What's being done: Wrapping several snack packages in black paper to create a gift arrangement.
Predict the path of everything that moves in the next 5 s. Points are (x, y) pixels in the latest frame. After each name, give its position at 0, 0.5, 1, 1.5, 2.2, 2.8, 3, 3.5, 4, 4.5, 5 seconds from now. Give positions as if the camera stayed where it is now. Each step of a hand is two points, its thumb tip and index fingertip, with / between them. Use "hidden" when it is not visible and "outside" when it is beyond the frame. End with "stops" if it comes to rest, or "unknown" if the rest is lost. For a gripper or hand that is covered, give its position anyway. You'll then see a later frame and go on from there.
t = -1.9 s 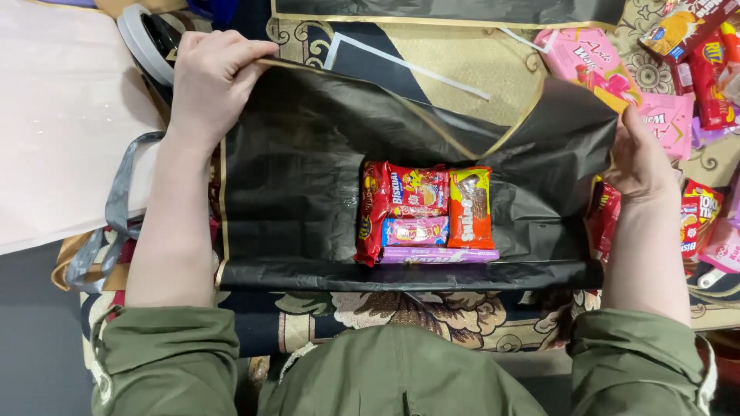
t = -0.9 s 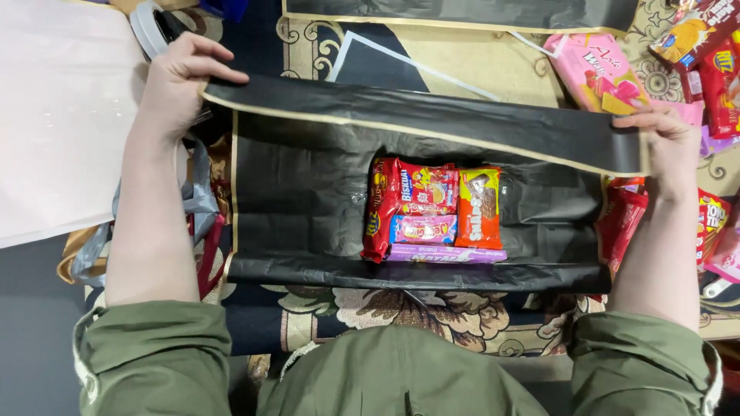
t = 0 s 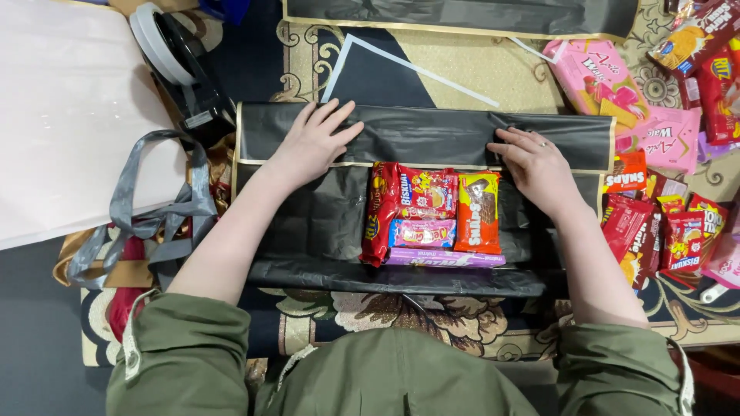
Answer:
black wrapping paper with gold border: (422, 156) (419, 159) (352, 216) (350, 215) (350, 216) (345, 224) (343, 227) (311, 218) (312, 219) stops
red Ritz cracker pack: (379, 214) (379, 214) (379, 214) (379, 214) (379, 214) (379, 214) (379, 214) (380, 223) (380, 227) stops
left hand: (343, 148)/(359, 125) (349, 127)/(367, 113) (323, 126)/(356, 128) (344, 148)/(351, 143) (358, 168)/(360, 157) (373, 168)/(369, 164) (387, 169)/(380, 162) (387, 183)/(382, 184) (389, 204)/(380, 171) (403, 216)/(388, 170) (404, 217)/(392, 175)
right hand: (504, 157)/(491, 150) (517, 147)/(520, 130) (535, 151)/(538, 137) (520, 162)/(516, 149) (520, 181)/(522, 173) (486, 189)/(483, 169) (487, 189)/(478, 170) (487, 188)/(479, 171) (493, 192)/(466, 172) (442, 194)/(412, 165) (422, 187)/(399, 164)

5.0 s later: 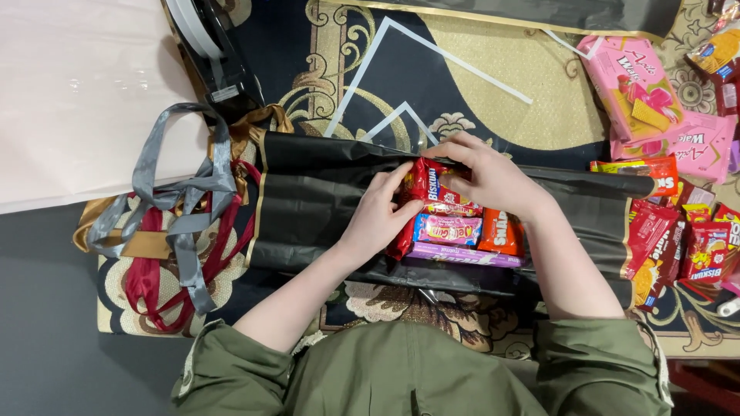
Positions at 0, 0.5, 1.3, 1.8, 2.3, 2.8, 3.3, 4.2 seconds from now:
black wrapping paper with gold border: (335, 208) (364, 213) (374, 233) (371, 243) (335, 197) (331, 193) (341, 189) (337, 167)
left hand: (425, 208)/(415, 165) (345, 140)/(352, 141) (421, 184)/(426, 161) (419, 185)/(441, 166) (423, 185)/(442, 172) (424, 186)/(445, 166) (424, 262)/(459, 183) (411, 229)/(448, 171)
right hand: (445, 180)/(424, 154) (437, 178)/(427, 160) (520, 181)/(515, 167) (505, 214)/(509, 203) (456, 270)/(446, 261) (433, 247)/(428, 239) (430, 245)/(445, 237) (489, 245)/(510, 169)

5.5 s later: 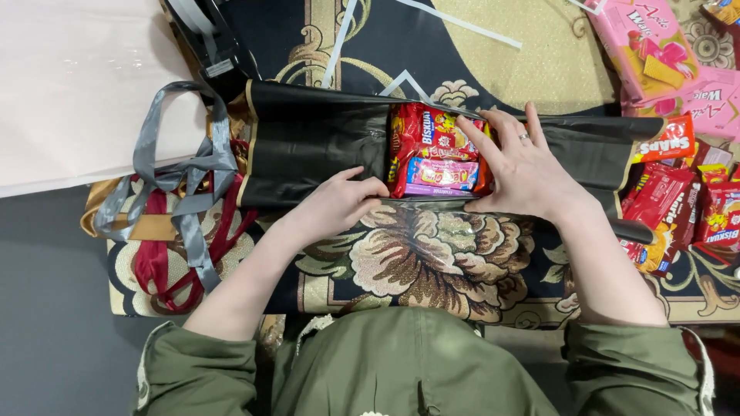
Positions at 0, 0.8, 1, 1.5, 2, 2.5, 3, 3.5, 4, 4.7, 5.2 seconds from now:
black wrapping paper with gold border: (353, 144) (330, 135) (331, 134) (330, 133) (323, 137) (338, 137) (349, 138) (345, 133) (345, 133) (335, 137) (333, 138)
red Ritz cracker pack: (400, 153) (401, 149) (406, 149) (406, 151) (407, 152) (408, 181) (408, 181) (408, 181) (408, 181) (408, 181) (410, 149)
red Biskuat biscuit pack: (445, 134) (445, 134) (445, 134) (445, 134) (445, 134) (454, 128) (464, 136) (464, 133) (465, 135) (457, 132) (455, 135)
left hand: (378, 205)/(384, 200) (402, 162)/(396, 161) (402, 163)/(404, 111) (386, 186)/(412, 112) (393, 190)/(406, 111) (431, 150)/(441, 148) (463, 147)/(456, 148) (458, 153)/(450, 157) (456, 150)/(451, 151) (432, 133)/(430, 130) (407, 168)/(401, 147)
right hand: (464, 216)/(460, 118) (465, 215)/(461, 117) (465, 215)/(461, 118) (468, 213)/(464, 118) (470, 214)/(464, 120) (468, 214)/(467, 120) (469, 212)/(465, 120) (469, 213)/(464, 123) (474, 213)/(463, 159) (471, 212)/(463, 166) (470, 213)/(459, 167)

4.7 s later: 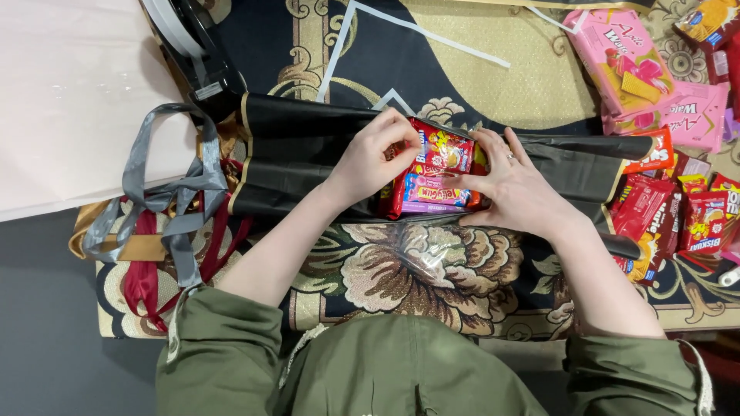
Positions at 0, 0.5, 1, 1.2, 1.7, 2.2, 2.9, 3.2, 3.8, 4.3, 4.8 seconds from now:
black wrapping paper with gold border: (324, 156) (322, 157) (326, 157) (330, 154) (319, 157) (321, 154) (332, 151) (312, 146) (323, 151) stops
red Ritz cracker pack: (394, 191) (396, 169) (394, 200) (394, 200) (394, 200) (398, 170) (398, 170) (397, 172) (397, 191) stops
left hand: (418, 151)/(416, 149) (395, 185)/(390, 164) (420, 164)/(418, 155) (433, 169)/(433, 166) (411, 141)/(412, 139) (400, 176)/(392, 165) (388, 217)/(386, 159) (388, 211)/(393, 134) (429, 156)/(425, 156) (406, 149)/(417, 149) (420, 148)/(431, 145)

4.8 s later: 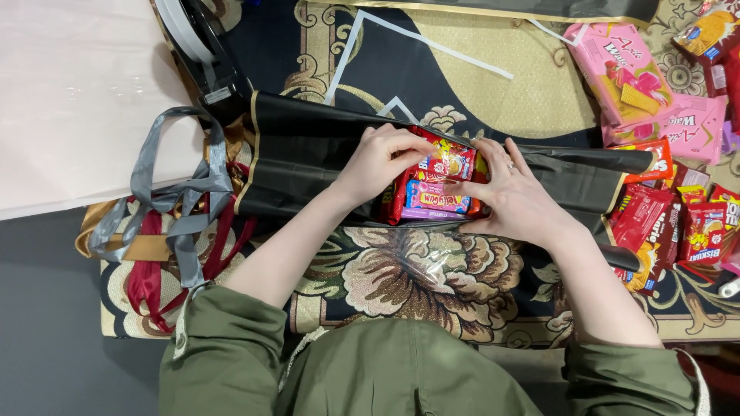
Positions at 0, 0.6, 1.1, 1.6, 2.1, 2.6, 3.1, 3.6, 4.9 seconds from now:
black wrapping paper with gold border: (324, 156) (324, 156) (358, 198) (357, 205) (330, 177) (338, 179) (367, 171) (371, 171) (360, 169)
left hand: (422, 154)/(433, 151) (423, 176)/(415, 165) (399, 147)/(388, 135) (399, 142)/(406, 140) (423, 229)/(441, 161) (435, 237)/(440, 165) (417, 224)/(423, 214) (425, 233)/(406, 232) (389, 218)/(386, 212)
right hand: (461, 234)/(451, 190) (461, 233)/(451, 190) (458, 234)/(451, 170) (460, 243)/(459, 150) (459, 247)/(465, 147) (479, 232)/(484, 219) (495, 236)/(500, 228) (497, 239)/(508, 240) (481, 227)/(481, 225)

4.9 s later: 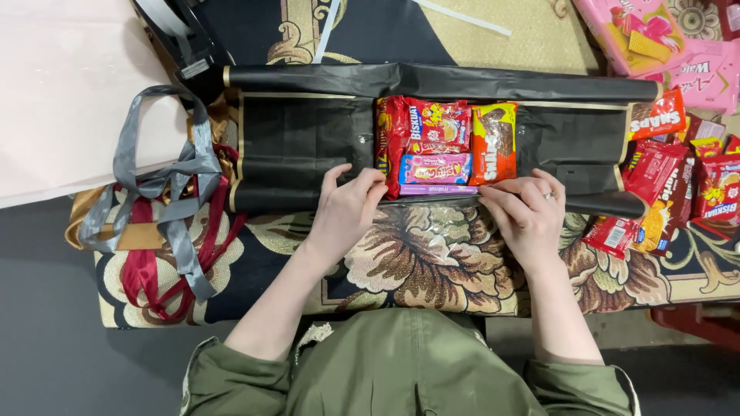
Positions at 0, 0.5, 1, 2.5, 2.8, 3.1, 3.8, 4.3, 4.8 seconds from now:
black wrapping paper with gold border: (353, 139) (366, 127) (365, 124) (364, 120) (363, 121) (360, 120) (359, 123) (348, 122) (432, 85)
left hand: (386, 189)/(383, 184) (408, 199)/(391, 168) (422, 195)/(420, 192) (427, 199)/(409, 200) (426, 199)/(409, 201) (416, 201)/(399, 202) (406, 195)/(405, 187) (406, 190)/(403, 190) (402, 191)/(403, 178)
right hand: (483, 193)/(483, 191) (485, 194)/(486, 191) (487, 195)/(489, 189) (478, 207)/(495, 193) (497, 196)/(503, 199) (476, 203)/(486, 187) (472, 189)/(472, 191) (411, 149)/(407, 141) (226, 90)/(226, 38)

